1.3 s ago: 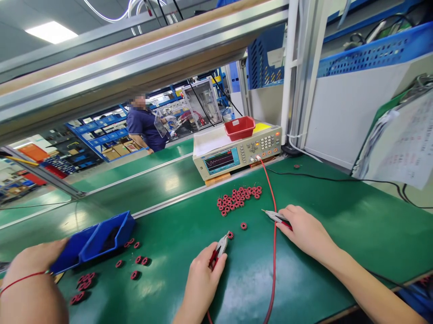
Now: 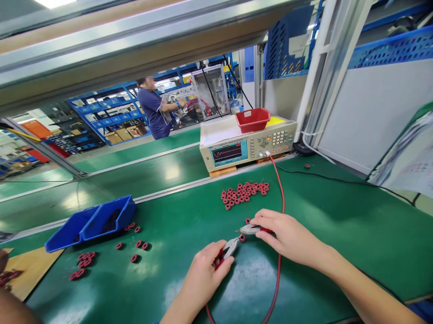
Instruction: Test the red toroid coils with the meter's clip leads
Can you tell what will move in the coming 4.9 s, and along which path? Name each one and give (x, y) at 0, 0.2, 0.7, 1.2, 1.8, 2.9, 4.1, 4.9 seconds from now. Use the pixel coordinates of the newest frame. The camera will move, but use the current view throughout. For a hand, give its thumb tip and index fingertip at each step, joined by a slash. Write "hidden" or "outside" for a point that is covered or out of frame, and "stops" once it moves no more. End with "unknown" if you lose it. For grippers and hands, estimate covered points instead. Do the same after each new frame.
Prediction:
test clip with black lead: (254, 229) (254, 231) (254, 231) (260, 226) (260, 226) (272, 234) (271, 238) (260, 239)
right hand: (259, 230)/(251, 232) (258, 231)/(251, 233) (258, 232)/(249, 231) (265, 228)/(256, 226) (264, 229)/(256, 228) (274, 236)/(266, 236) (275, 241)/(265, 241) (264, 241)/(258, 243)

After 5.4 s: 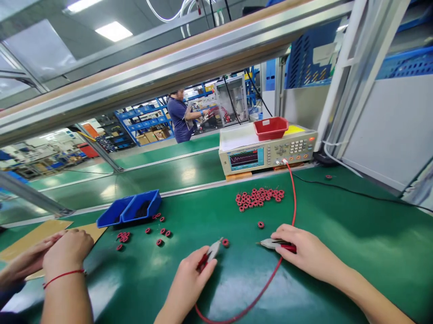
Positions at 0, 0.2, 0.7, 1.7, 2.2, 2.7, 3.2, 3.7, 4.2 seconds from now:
test clip with red lead: (211, 253) (178, 250) (244, 237) (248, 235) stops
test clip with black lead: (273, 244) (274, 243) (288, 229) (273, 229) (276, 225) (285, 234) (285, 234) (279, 223) (277, 225)
red toroid coil: (225, 243) (182, 235) (161, 236) stops
left hand: (213, 259)/(212, 252) (186, 253)/(183, 250) (246, 242)/(244, 249) (251, 241)/(251, 234) stops
right hand: (280, 246)/(270, 244) (279, 245)/(269, 244) (290, 230)/(285, 230) (276, 231)/(270, 228) (281, 229)/(274, 223) (288, 238)/(279, 233) (288, 239)/(279, 235) (279, 226)/(273, 222) (276, 226)/(271, 225)

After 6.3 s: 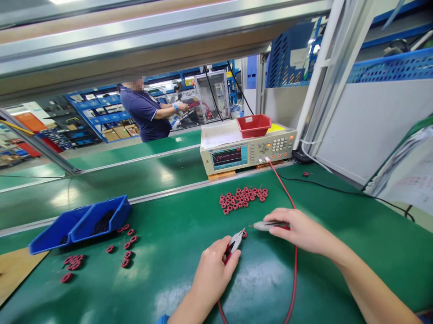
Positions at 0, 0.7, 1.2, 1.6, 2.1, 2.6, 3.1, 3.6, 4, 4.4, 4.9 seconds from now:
test clip with red lead: (233, 244) (233, 243) (151, 258) (215, 230) (223, 242) (222, 242) (222, 242) (222, 242) (222, 242) (221, 238) (209, 229)
test clip with black lead: (269, 226) (259, 237) (258, 243) (267, 226) (278, 215) (275, 219) (274, 218) (275, 218) (278, 217) (284, 208) (261, 217)
red toroid coil: (244, 234) (243, 231) (171, 240) (110, 248) stops
left hand: (237, 251)/(237, 242) (236, 250)/(237, 247) (160, 262)/(157, 259) (218, 236)/(218, 235) (219, 247)/(220, 246) (109, 280)/(131, 257) (126, 274)/(132, 260) (135, 266)/(139, 262) (130, 255)/(124, 248) (226, 246)/(216, 239) (213, 226)/(216, 237)
right hand: (268, 228)/(260, 225) (261, 237)/(255, 236) (259, 240)/(255, 243) (268, 225)/(264, 227) (279, 216)/(278, 216) (274, 219)/(273, 218) (274, 219)/(273, 219) (275, 219)/(273, 219) (278, 217)/(276, 218) (282, 207)/(282, 210) (264, 221)/(261, 221)

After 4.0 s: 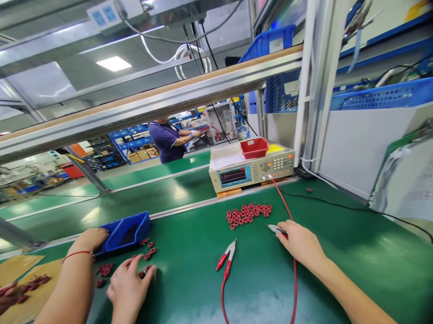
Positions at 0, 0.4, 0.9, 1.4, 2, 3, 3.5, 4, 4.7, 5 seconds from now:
test clip with red lead: (229, 253) (229, 251) (217, 241) (221, 246) (206, 237) stops
test clip with black lead: (277, 230) (283, 221) (261, 230) (252, 234) (274, 227) (282, 228) stops
red toroid coil: hidden hidden (248, 224) (239, 233) (239, 233) (227, 241) stops
left hand: (151, 263)/(146, 257) (233, 258)/(224, 252) (220, 238)/(224, 248) (225, 241)/(228, 248) (213, 239)/(211, 235) (230, 248)/(231, 242) (227, 245)/(228, 244) (228, 245)/(230, 244) (231, 248)/(231, 248) (230, 248)/(232, 249)
right hand: (281, 231)/(280, 233) (285, 222)/(285, 225) (267, 235)/(266, 236) (259, 241)/(256, 241) (278, 230)/(275, 232) (228, 254)/(225, 246) (237, 233)/(239, 238) (233, 238)/(234, 244) (234, 241)/(233, 246) (239, 232)/(238, 237)

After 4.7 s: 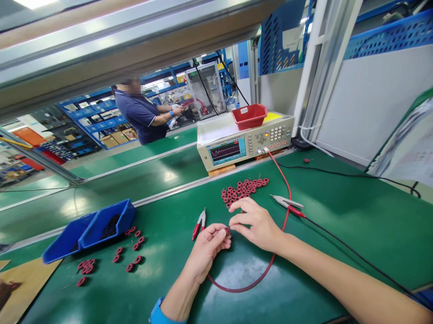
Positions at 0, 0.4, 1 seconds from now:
right hand: (232, 223)/(231, 229) (237, 213)/(236, 218) (236, 219)/(235, 216)

